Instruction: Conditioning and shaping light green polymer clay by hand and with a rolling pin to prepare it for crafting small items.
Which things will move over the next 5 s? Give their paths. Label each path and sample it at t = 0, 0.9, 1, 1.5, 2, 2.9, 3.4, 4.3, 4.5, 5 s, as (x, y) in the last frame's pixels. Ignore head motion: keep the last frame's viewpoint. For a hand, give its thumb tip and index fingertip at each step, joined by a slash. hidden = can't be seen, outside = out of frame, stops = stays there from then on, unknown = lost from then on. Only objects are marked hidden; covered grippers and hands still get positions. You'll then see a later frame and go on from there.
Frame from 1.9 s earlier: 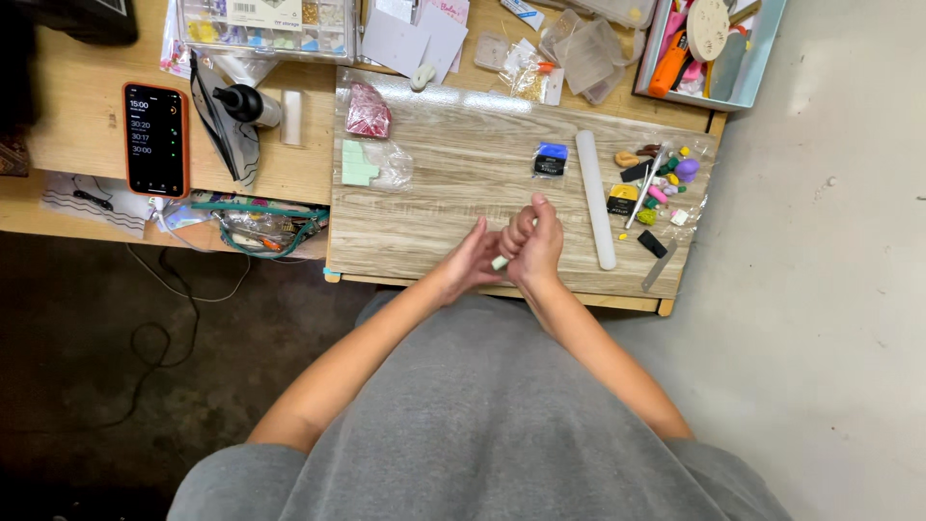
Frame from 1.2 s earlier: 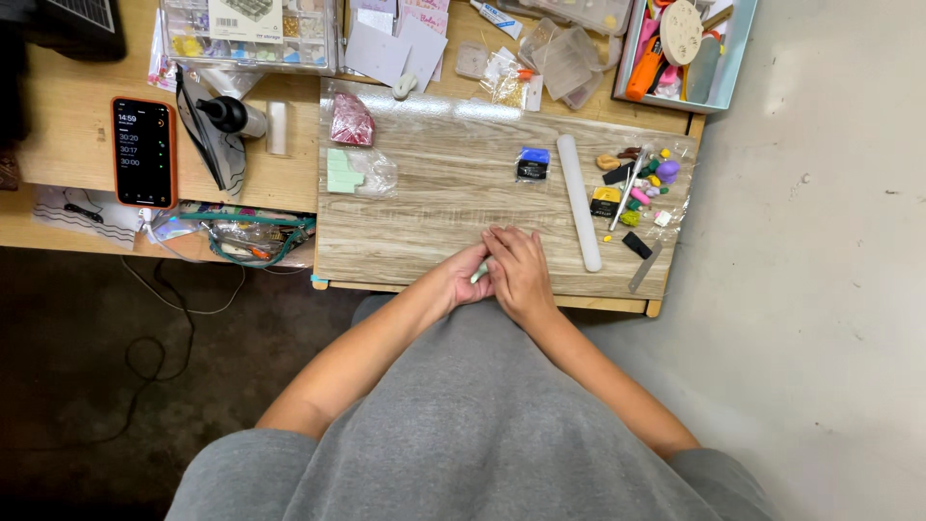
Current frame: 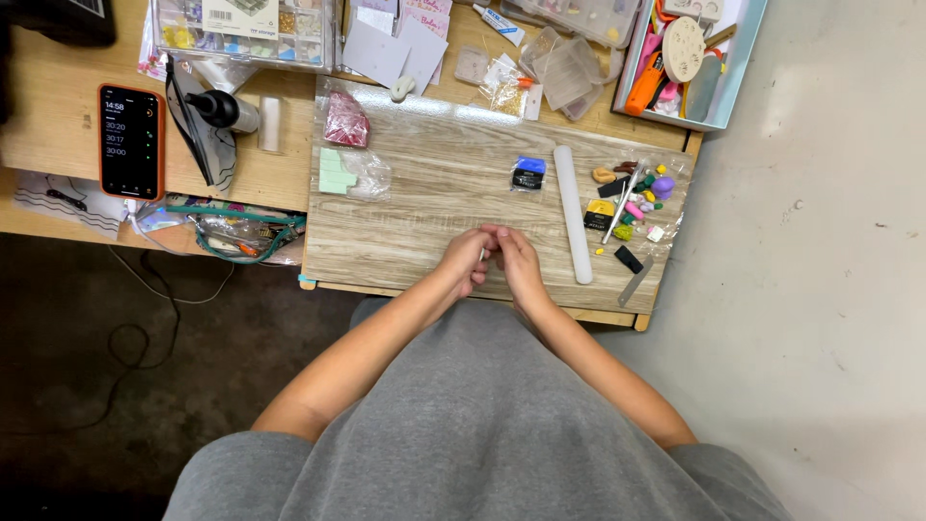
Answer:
light green clay lump: (482, 256) (506, 240) (505, 242) hidden hidden hidden hidden (508, 229) (519, 251) (507, 241)
left hand: (497, 244)/(498, 237) (508, 229)/(499, 226) (512, 231)/(502, 211) (479, 242)/(481, 224) (453, 253)/(442, 215) (452, 257)/(444, 208) (456, 284)/(432, 206) (460, 288)/(432, 211) (452, 291)/(427, 209) (435, 288)/(417, 217)
right hand: (500, 227)/(482, 225) (523, 205)/(486, 191) (505, 201)/(486, 212) (530, 214)/(528, 254) (493, 249)/(484, 222) (462, 256)/(476, 202) (446, 240)/(456, 185) (431, 213)/(439, 168) (453, 264)/(460, 220) (432, 232)/(440, 189)

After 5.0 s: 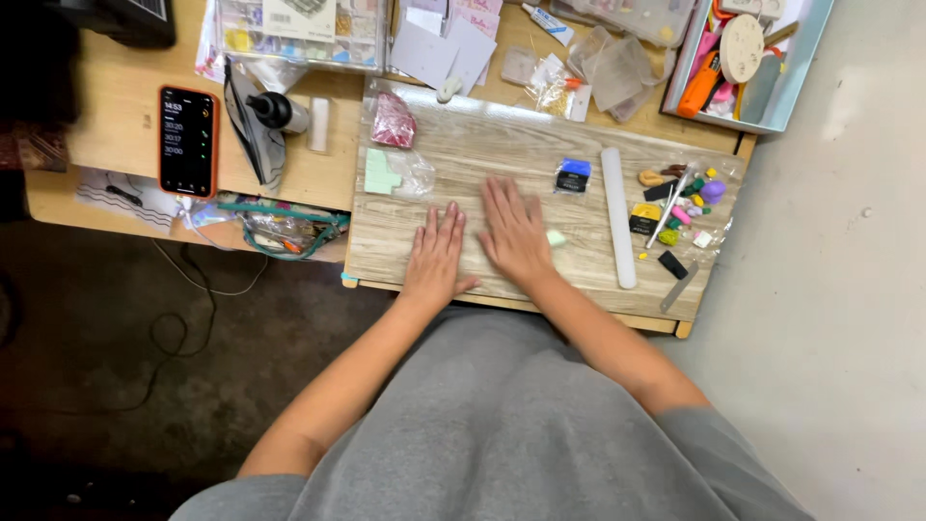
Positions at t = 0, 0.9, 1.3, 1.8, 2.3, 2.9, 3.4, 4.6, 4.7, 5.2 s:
light green clay lump: (551, 239) (554, 235) (570, 267) (559, 254) (548, 240) (548, 245) (546, 260) (537, 272) (534, 266) hidden
left hand: (474, 284)/(460, 212) (452, 259)/(461, 219) (440, 255)/(453, 223) (465, 258)/(479, 236) (494, 247)/(504, 230) (541, 270)/(534, 297) (537, 253)/(541, 289) (537, 282)/(514, 279) (534, 272)/(512, 270) (535, 287)/(513, 269)
right hand: (475, 229)/(485, 185) (480, 212)/(498, 172) (500, 265)/(523, 227) (497, 226)/(497, 209) (548, 219)/(541, 212) (553, 226)/(552, 219) (563, 216)/(540, 223) (546, 222)/(505, 235) (541, 221)/(502, 233) (502, 234)/(501, 241)

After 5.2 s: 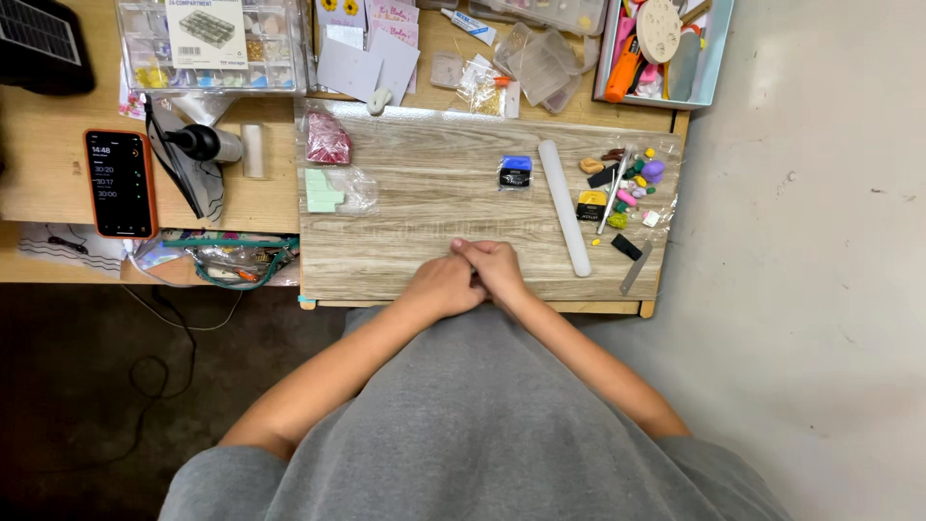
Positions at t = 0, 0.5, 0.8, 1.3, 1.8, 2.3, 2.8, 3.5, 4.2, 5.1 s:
light green clay lump: hidden hidden hidden (527, 259) (506, 248) (503, 261) (499, 278) (482, 266) (465, 254) hidden
left hand: (488, 288)/(467, 273) (510, 296)/(498, 283) (500, 285)/(461, 284) (485, 276)/(480, 274) (484, 247)/(483, 228) (458, 239)/(461, 235) (432, 234)/(435, 231) (442, 258)/(446, 255) (420, 269)/(422, 265) (405, 275)/(406, 254)
right hand: (453, 240)/(455, 245) (486, 232)/(496, 264) (491, 234)/(491, 259) (547, 211)/(524, 252) (503, 240)/(492, 234) (501, 241)/(482, 232) (488, 260)/(474, 261) (487, 257)/(501, 282) (447, 247)/(444, 238) (415, 236)/(436, 182)

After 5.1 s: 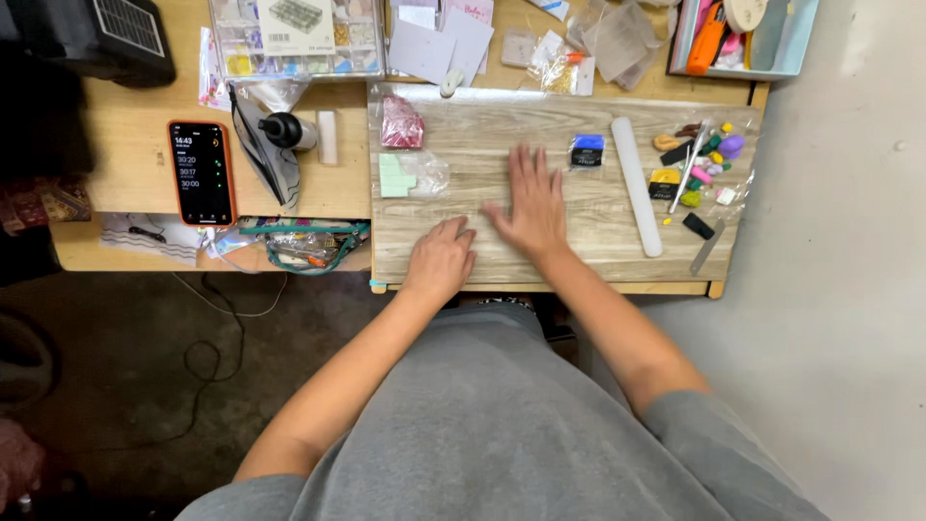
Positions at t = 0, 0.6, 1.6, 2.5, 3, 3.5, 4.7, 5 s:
left hand: (471, 255)/(472, 234) (469, 256)/(471, 232) (468, 268)/(469, 236) (467, 268)/(471, 231) (466, 268)/(467, 227) (464, 263)/(466, 228) (518, 237)/(518, 226) (529, 243)/(533, 215)
right hand: (482, 216)/(504, 160) (480, 193)/(493, 148) (475, 183)/(494, 135) (477, 229)/(494, 181) (486, 235)/(497, 195) (497, 270)/(499, 235) (548, 197)/(534, 175) (526, 229)/(538, 190)

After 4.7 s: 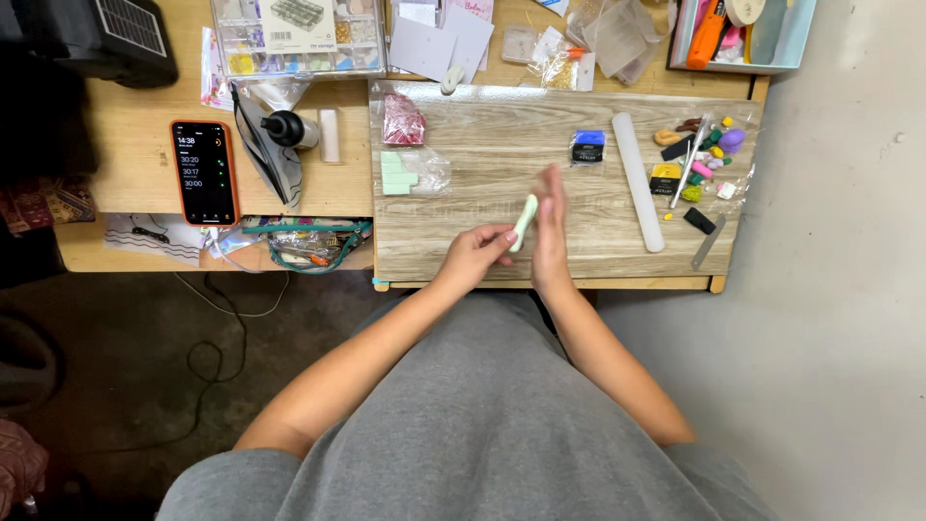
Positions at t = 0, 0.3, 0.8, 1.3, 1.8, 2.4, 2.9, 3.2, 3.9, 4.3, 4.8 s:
light green clay lump: (524, 223) (537, 225) (534, 227) (532, 230) (534, 234) (537, 238) (537, 239) (535, 242) hidden hidden hidden
left hand: (517, 237)/(518, 226) (529, 243)/(532, 216) (532, 235)/(540, 236) (520, 219)/(531, 225) (507, 240)/(517, 239) (504, 242)/(504, 233) (486, 235)/(494, 237) (486, 233)/(495, 236) (482, 244)/(484, 241) (469, 266)/(467, 237) (460, 279)/(464, 242)
right hand: (547, 197)/(533, 176) (525, 229)/(537, 191) (522, 234)/(511, 205) (516, 213)/(501, 207) (516, 209)/(515, 237) (537, 208)/(526, 198) (550, 207)/(514, 224) (545, 207)/(519, 225) (542, 203)/(539, 237) (468, 223)/(475, 168) (465, 194)/(486, 140)

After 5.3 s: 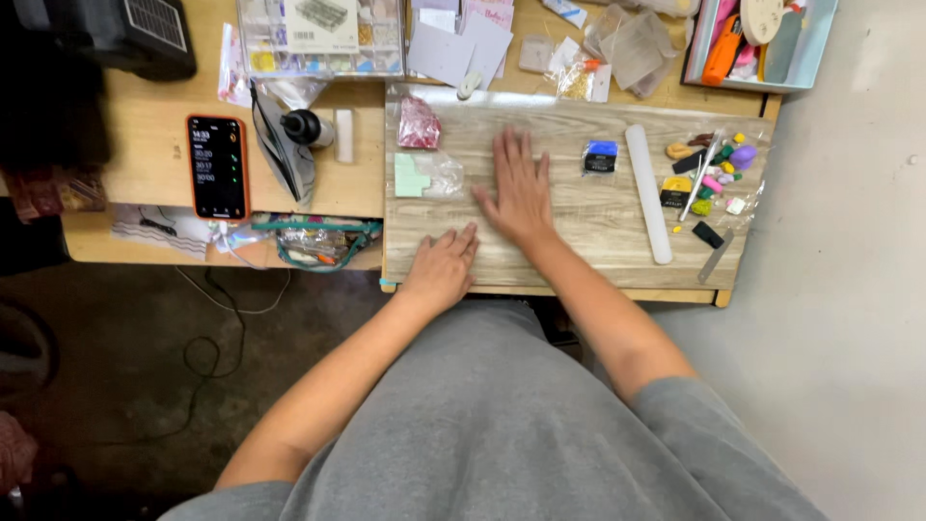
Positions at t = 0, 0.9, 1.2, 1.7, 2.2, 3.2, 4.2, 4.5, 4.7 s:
light green clay lump: hidden hidden hidden (551, 246) (546, 247) hidden (501, 229) (537, 251) (540, 253)
left hand: (469, 279)/(475, 242) (471, 261)/(473, 233) (460, 256)/(458, 219) (459, 259)/(458, 222) (451, 253)/(456, 221) (453, 245)/(456, 217) (471, 243)/(457, 217) (511, 257)/(512, 230) (523, 265)/(531, 242)
right hand: (472, 199)/(493, 147) (482, 245)/(503, 200) (482, 251)/(486, 212) (476, 244)/(489, 203) (470, 251)/(480, 208) (484, 223)/(513, 174) (489, 185)/(519, 136) (551, 256)/(555, 215) (584, 262)/(590, 242)

